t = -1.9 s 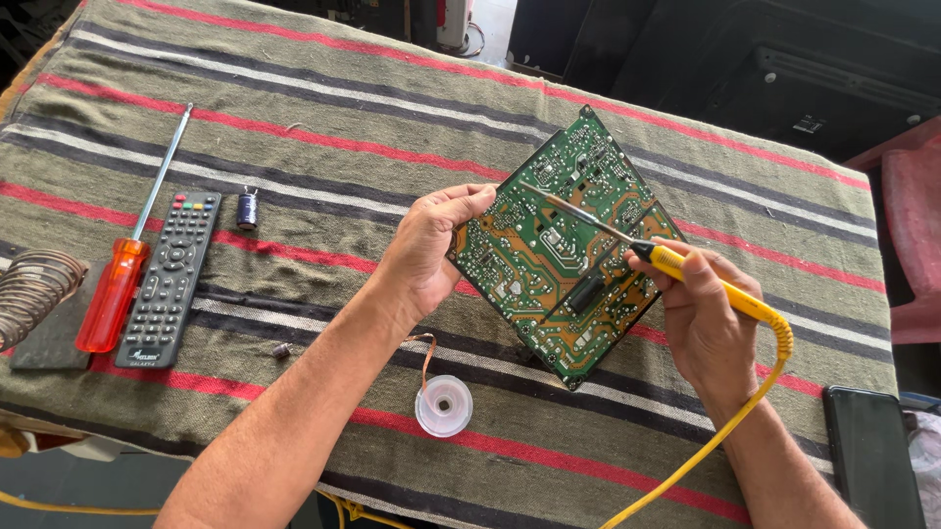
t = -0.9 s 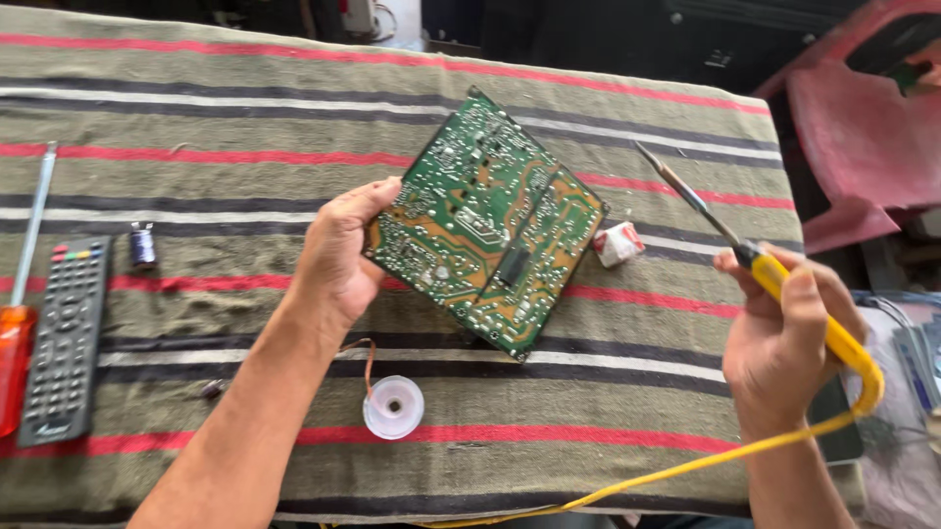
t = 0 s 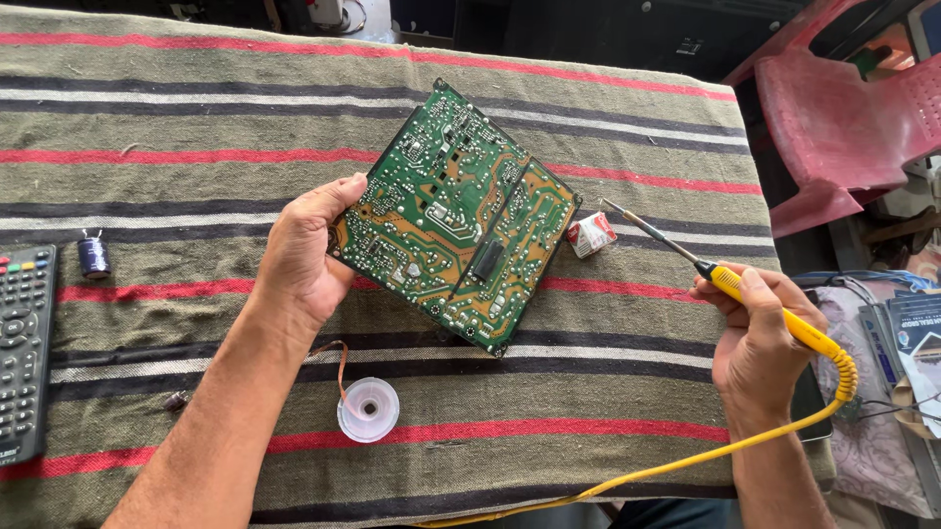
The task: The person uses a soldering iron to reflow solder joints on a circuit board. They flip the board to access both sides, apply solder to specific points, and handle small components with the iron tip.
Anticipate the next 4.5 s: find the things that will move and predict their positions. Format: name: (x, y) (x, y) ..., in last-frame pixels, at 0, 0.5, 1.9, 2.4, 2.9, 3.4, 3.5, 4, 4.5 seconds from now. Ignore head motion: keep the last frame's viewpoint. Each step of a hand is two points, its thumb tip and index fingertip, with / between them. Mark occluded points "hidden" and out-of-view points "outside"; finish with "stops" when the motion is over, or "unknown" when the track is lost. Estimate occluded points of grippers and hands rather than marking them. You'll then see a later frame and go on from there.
yellow soldering iron: (726, 279) (725, 277) (559, 224) (557, 223) (557, 221) (559, 219) (559, 221) (565, 218) (560, 225)
left hand: (351, 177)/(374, 174) (353, 177)/(375, 174) (371, 170)/(391, 173) stops
right hand: (756, 274)/(728, 274) (753, 273)/(725, 272) (588, 217)/(558, 209) (581, 218)/(552, 211) (582, 216)/(554, 211) (584, 211)/(552, 212) (583, 213)/(553, 213) (592, 215)/(563, 210) (582, 222)/(562, 211)

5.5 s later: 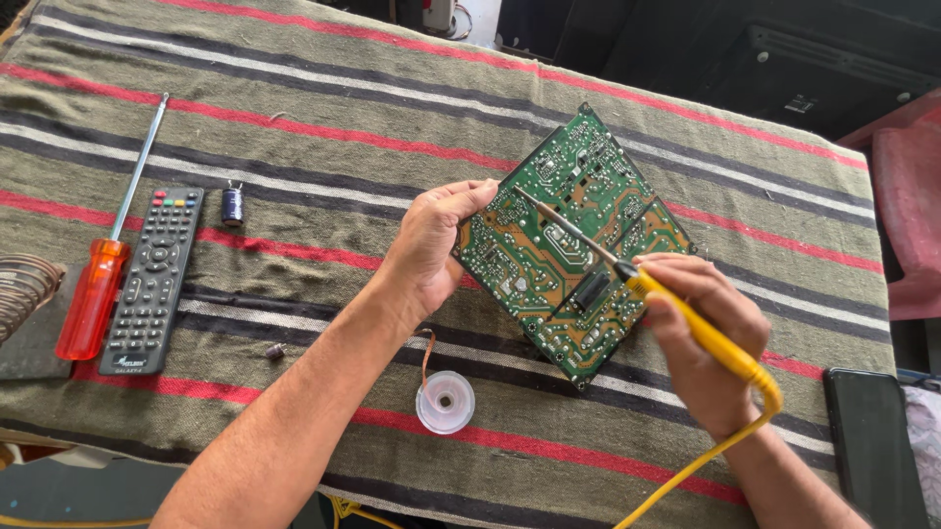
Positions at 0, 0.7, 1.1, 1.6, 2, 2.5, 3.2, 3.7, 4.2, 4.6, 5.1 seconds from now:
green and tan circuit board: (575, 245) (578, 247) (578, 247) (578, 247) (580, 248) (579, 248) (579, 249) (579, 248) (580, 249) (582, 247) (600, 249)
yellow soldering iron: (644, 285) (666, 258) (673, 257) (670, 258) (668, 260) (667, 261) (668, 261) (672, 260) (683, 257) (804, 218) (775, 221)
left hand: (487, 182)/(508, 187) (492, 184)/(513, 188) (491, 184)/(514, 189) (493, 184)/(516, 188) (494, 184)/(516, 189) (494, 186)/(515, 190) (492, 185)/(516, 191) (492, 186)/(515, 190) (493, 185)/(514, 189) (494, 182)/(514, 185) (521, 191)/(538, 179)
right hand: (653, 295)/(651, 270) (698, 253)/(659, 252) (711, 251)/(666, 251) (708, 251)/(663, 251) (702, 251)/(660, 253) (700, 253)/(662, 256) (707, 255)/(665, 254) (712, 253)/(664, 254) (729, 249)/(677, 259) (846, 242)/(806, 208) (742, 227)/(747, 203)

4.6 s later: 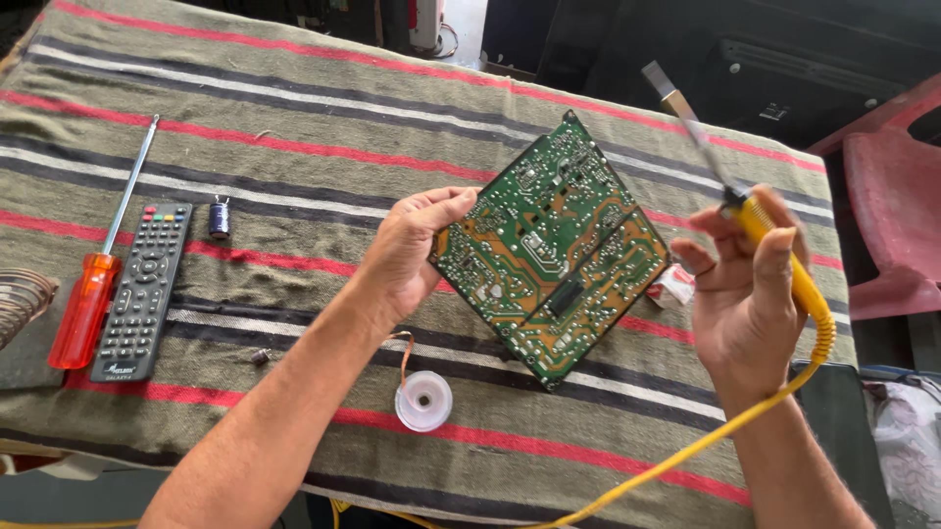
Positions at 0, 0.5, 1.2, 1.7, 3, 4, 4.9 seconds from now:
green and tan circuit board: (553, 251) (581, 260) (572, 285) (571, 279) (600, 275) (549, 312) (555, 335)
yellow soldering iron: (751, 220) (726, 224) (710, 235) (702, 232) (696, 218) (647, 231) (716, 247)
tiny dark capacitor: (260, 357) hidden hidden hidden hidden hidden (542, 168)
left hand: (468, 192)/(488, 194) (487, 199)/(505, 188) (496, 194)/(513, 176) (508, 190)/(519, 169) (333, 284)/(319, 252) (392, 258)/(405, 236) (537, 184)/(539, 163)
right hand: (787, 242)/(754, 212) (697, 230)/(700, 208) (661, 251)/(682, 226) (656, 253)/(675, 227) (645, 238)/(672, 219) (649, 276)/(625, 239) (780, 239)/(711, 234)

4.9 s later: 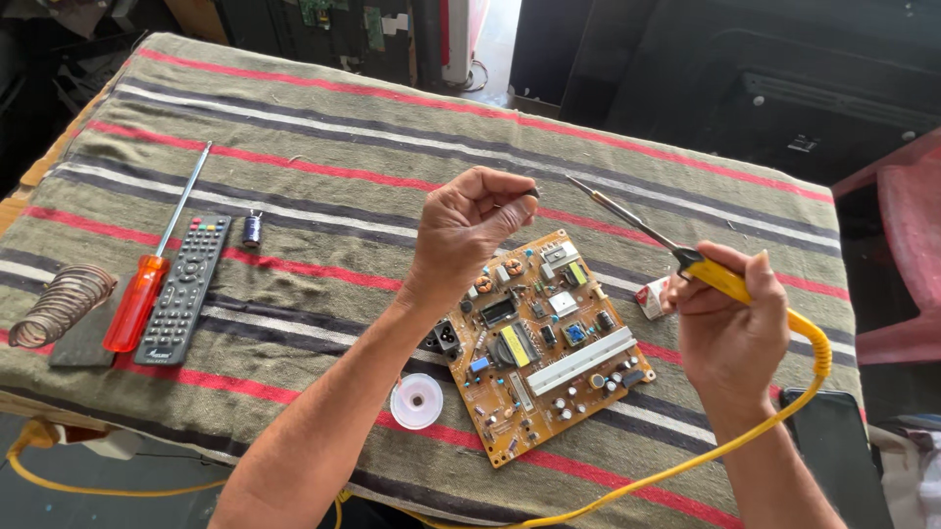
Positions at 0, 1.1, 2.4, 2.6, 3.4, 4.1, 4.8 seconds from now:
yellow soldering iron: (704, 270) (694, 280) (695, 281) (693, 284) (694, 285) (655, 305) (638, 313)
right hand: (766, 264)/(700, 258) (749, 270)/(691, 266) (751, 274)/(692, 269) (747, 281)/(697, 274) (744, 286)/(699, 275) (654, 323)/(660, 296) (621, 343)/(630, 322)

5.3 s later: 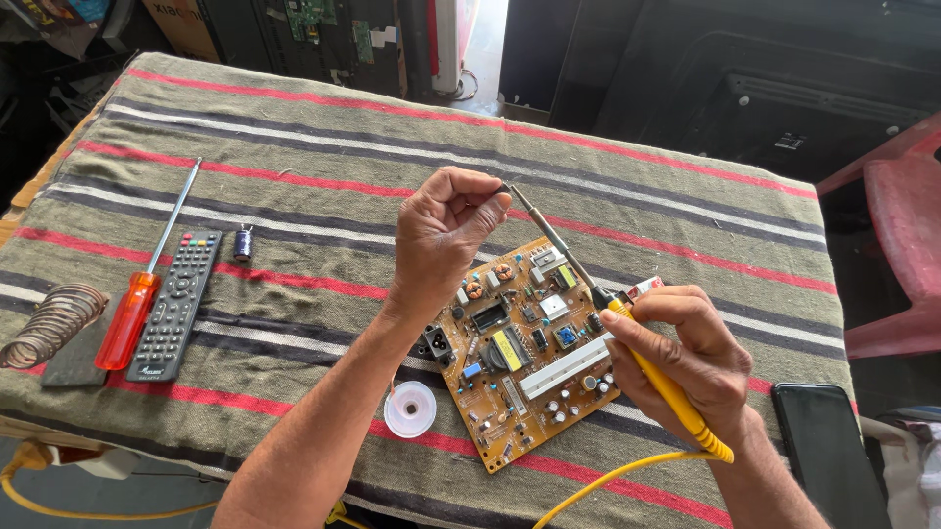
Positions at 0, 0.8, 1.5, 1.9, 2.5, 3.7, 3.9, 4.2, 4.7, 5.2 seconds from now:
yellow soldering iron: (619, 312) (615, 313) (618, 313) (620, 314) (623, 316) (621, 315) (621, 315) (625, 313) (620, 314) (659, 266)
tiny dark capacitor: (504, 188) (499, 186) (503, 188) (503, 186) (500, 184) (505, 189) (505, 190) (503, 188) (503, 187) (528, 231)
left hand: (506, 206)/(499, 193) (496, 200)/(495, 192) (494, 198)/(495, 196) (500, 202)/(495, 194) (492, 194)/(493, 189) (494, 196)/(499, 188) (494, 197)/(499, 188) (492, 196)/(497, 188) (493, 196)/(498, 187) (521, 240)/(529, 223)
right hand: (605, 344)/(608, 322) (603, 347)/(604, 325) (602, 349)/(606, 328) (607, 350)/(608, 328) (609, 350)/(612, 329) (607, 350)/(611, 329) (606, 350)/(609, 329) (612, 346)/(615, 325) (607, 346)/(610, 325) (631, 278)/(653, 247)

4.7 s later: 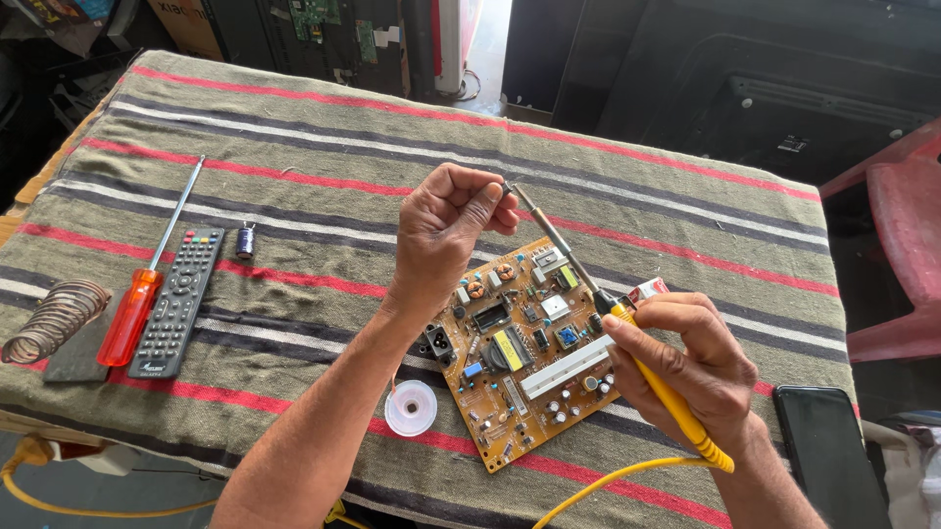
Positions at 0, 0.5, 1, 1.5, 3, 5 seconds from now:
yellow soldering iron: (620, 314) (660, 266) (641, 270) (639, 273) (639, 276) hidden
tiny dark capacitor: (504, 187) (529, 231) hidden hidden hidden hidden
left hand: (494, 195)/(499, 187) (523, 240)/(530, 223) (538, 416)/(553, 396) (539, 409)/(548, 394) (546, 403)/(528, 391) (524, 384)/(512, 383)
right hand: (607, 347)/(611, 325) (632, 279)/(654, 248) (611, 273)/(635, 246) (610, 275)/(632, 255) (612, 278)/(633, 256) unknown

